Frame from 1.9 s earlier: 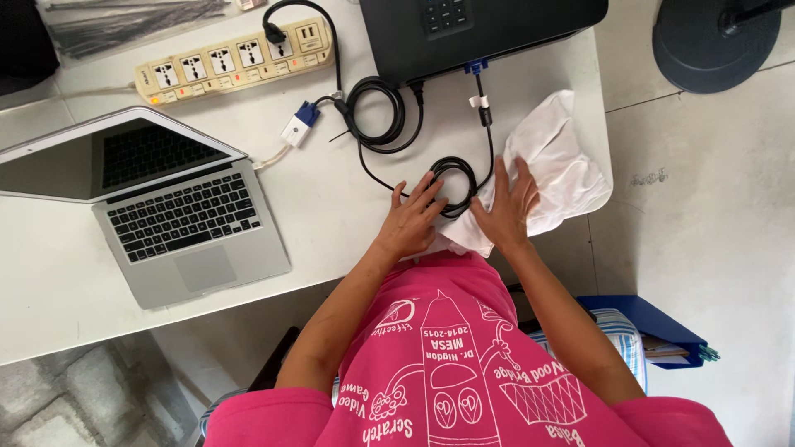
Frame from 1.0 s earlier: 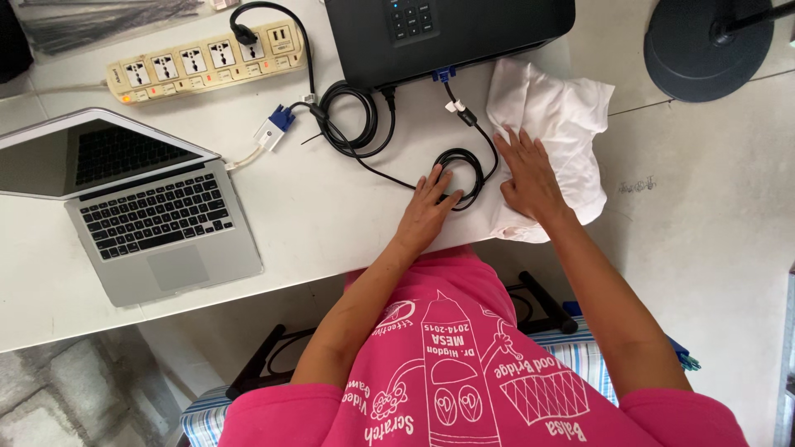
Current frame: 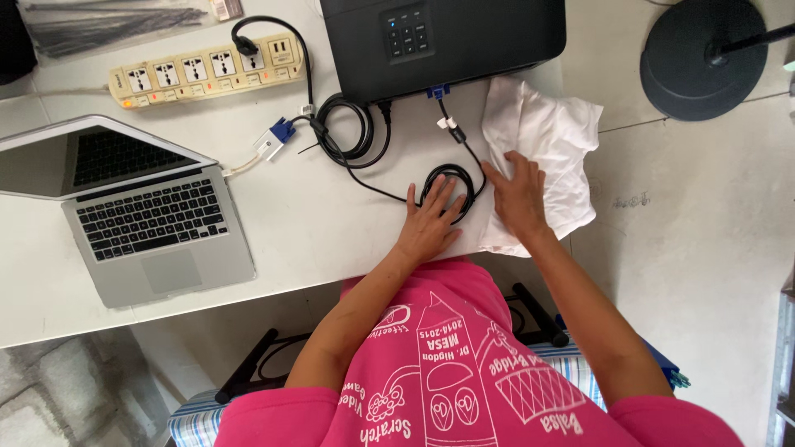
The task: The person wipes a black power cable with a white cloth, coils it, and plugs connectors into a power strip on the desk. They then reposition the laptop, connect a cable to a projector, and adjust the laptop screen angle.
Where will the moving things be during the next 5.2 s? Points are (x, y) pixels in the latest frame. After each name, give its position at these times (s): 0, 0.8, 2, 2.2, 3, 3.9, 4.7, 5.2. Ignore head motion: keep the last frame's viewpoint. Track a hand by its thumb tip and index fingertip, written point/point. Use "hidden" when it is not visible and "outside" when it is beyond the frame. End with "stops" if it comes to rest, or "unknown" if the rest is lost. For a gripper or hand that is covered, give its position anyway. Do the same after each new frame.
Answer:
white cloth: (542, 161) (539, 173) (561, 182) (564, 184) (529, 217) (520, 243) (565, 181) (551, 190)
coiled black VGA cable with blue plugs: (447, 192) (469, 189) (505, 205) stops
left hand: (459, 232)/(464, 197) (487, 208)/(494, 181) (508, 168)/(495, 138) (531, 167)/(517, 169) (511, 235)/(519, 228) (485, 200)/(480, 196) (508, 135)/(496, 142) (506, 157)/(491, 153)
right hand: (500, 185)/(482, 162) (539, 155)/(567, 123) (615, 148)/(620, 138) (624, 150)/(629, 137) (584, 214)/(550, 220) (576, 244)/(559, 230) (556, 221)/(576, 209) (552, 226)/(549, 218)

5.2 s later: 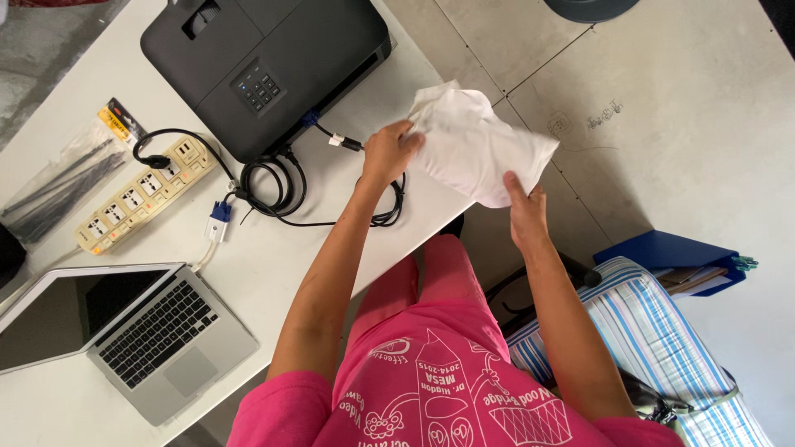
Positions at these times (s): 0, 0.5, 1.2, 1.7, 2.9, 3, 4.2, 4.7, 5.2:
white cloth: (478, 144) (467, 150) (471, 159) (470, 148) (433, 163) stops
coiled black VGA cable with blue plugs: (384, 199) (384, 199) (384, 199) (384, 199) (369, 252) (359, 253) (384, 199) (390, 192) (386, 187)
left hand: (424, 136)/(412, 139) (404, 138)/(405, 124) (459, 189)/(462, 158) (463, 178)/(461, 145) (417, 250)/(394, 229) (400, 255)/(373, 236) (324, 221)/(301, 196) (324, 220)/(301, 197) (326, 223)/(292, 201)
right hand: (507, 173)/(506, 165) (494, 175)/(524, 168) (490, 208)/(499, 204) (459, 208)/(479, 162) (427, 247)/(403, 223) (415, 246)/(391, 220) (334, 207)/(323, 198) (351, 217)/(341, 203) (367, 202)/(362, 191)

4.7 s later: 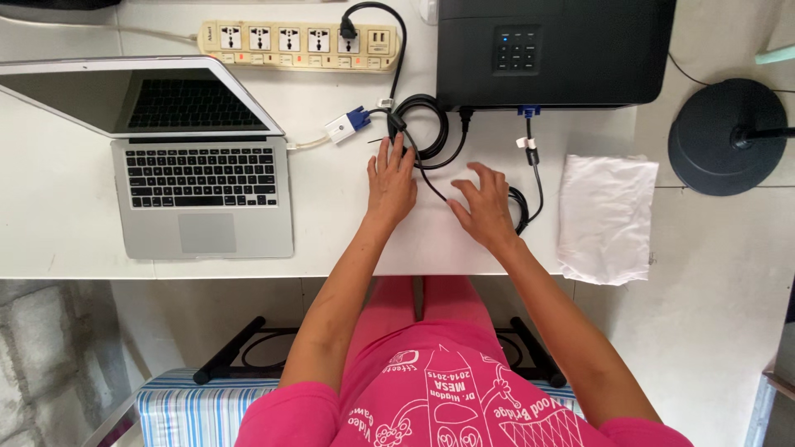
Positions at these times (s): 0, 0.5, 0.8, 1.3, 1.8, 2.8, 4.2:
silver laptop: (199, 149) (199, 149) (199, 149) (199, 149) (199, 149) (199, 149) (202, 183)
left hand: (409, 183)/(411, 149) (411, 187)/(405, 146) (391, 200)/(378, 161) (343, 225)/(319, 194) (343, 217)/(312, 189) (250, 200)/(202, 175) (121, 174)/(54, 140)
right hand: (451, 203)/(454, 185) (467, 201)/(471, 188) (456, 194)/(457, 178) (398, 206)/(395, 191) (387, 193)/(385, 172) (315, 150)/(313, 123) (269, 107)/(291, 72)

